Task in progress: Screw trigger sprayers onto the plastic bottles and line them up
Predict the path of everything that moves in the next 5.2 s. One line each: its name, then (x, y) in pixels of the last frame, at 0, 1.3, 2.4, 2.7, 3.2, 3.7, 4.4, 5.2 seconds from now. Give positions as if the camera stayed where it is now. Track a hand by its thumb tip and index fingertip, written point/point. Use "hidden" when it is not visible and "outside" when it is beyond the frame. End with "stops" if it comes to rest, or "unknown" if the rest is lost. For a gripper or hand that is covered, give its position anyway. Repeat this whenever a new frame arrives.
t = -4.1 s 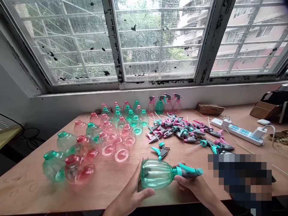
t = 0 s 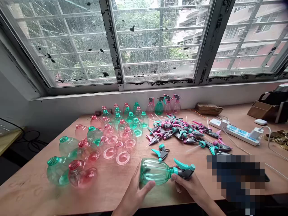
left hand: (153, 182)/(143, 157) (155, 188)/(143, 156) (152, 183)/(142, 156) (155, 188)/(143, 157) (155, 190)/(142, 158) (155, 186)/(140, 157) (156, 190)/(141, 157) (155, 191)/(142, 158)

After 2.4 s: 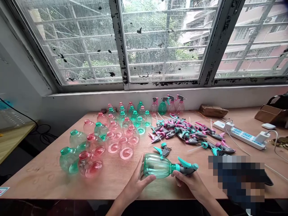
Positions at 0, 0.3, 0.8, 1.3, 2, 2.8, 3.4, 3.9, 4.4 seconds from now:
left hand: (154, 176)/(145, 151) (156, 181)/(145, 152) (156, 182)/(144, 154) (156, 179)/(142, 152) (157, 183)/(144, 152) (156, 183)/(145, 153) (156, 181)/(147, 153) (156, 183)/(146, 154) (153, 177)/(145, 153)

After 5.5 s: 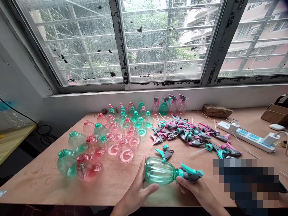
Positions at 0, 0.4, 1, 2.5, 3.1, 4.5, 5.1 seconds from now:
teal and grey trigger sprayer: (191, 174) (191, 174) (191, 177) (192, 198) (195, 176) (194, 176) (193, 176)
left hand: (157, 185)/(146, 155) (157, 186)/(145, 155) (155, 179)/(152, 156) (150, 171)/(155, 161) (157, 184)/(147, 156) stops
right hand: (178, 177)/(179, 180) (178, 176)/(178, 176) (176, 179)/(174, 171) (176, 189)/(175, 179) (179, 177)/(177, 173) (178, 179)/(178, 178) (178, 179)/(179, 176)

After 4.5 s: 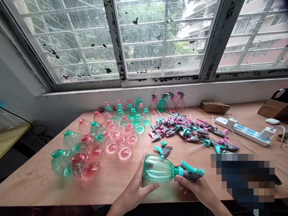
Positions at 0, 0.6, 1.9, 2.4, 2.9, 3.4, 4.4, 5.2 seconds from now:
green plastic bottle: (158, 169) (158, 169) (158, 171) (157, 171) (158, 172) (158, 168) (162, 175) hidden
left hand: (156, 182)/(146, 154) (156, 182)/(146, 154) (156, 184)/(147, 154) (157, 187)/(146, 154) (155, 185)/(146, 154) (156, 185)/(143, 153) (160, 195)/(153, 170) (158, 192)/(147, 158)
right hand: (176, 176)/(177, 175) (176, 176)/(177, 173) (177, 179)/(176, 174) (175, 179)/(174, 172) (176, 181)/(175, 170) (179, 173)/(177, 159) (182, 170)/(184, 177) unknown

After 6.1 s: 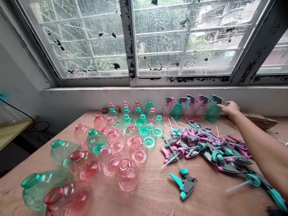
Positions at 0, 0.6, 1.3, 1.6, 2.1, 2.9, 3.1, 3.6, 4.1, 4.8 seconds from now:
green plastic bottle: (214, 114) (223, 115) stops
teal and grey trigger sprayer: (219, 100) (227, 100) stops
pink plastic bottle: (127, 176) (127, 176) (154, 199) (160, 200) (159, 195) (167, 205) (174, 214) (170, 207) (173, 206) (176, 210)
pink and grey trigger sprayer: hidden hidden hidden hidden (227, 158) outside outside outside outside outside

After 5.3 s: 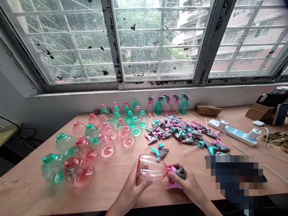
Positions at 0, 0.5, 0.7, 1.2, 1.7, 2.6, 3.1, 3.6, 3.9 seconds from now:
left hand: (150, 178)/(141, 157) (151, 182)/(140, 155) (150, 181)/(139, 154) (149, 180)/(138, 154) (150, 180)/(141, 155) (150, 183)/(138, 154) (151, 184)/(138, 155) (148, 181)/(139, 156) (148, 180)/(138, 155)

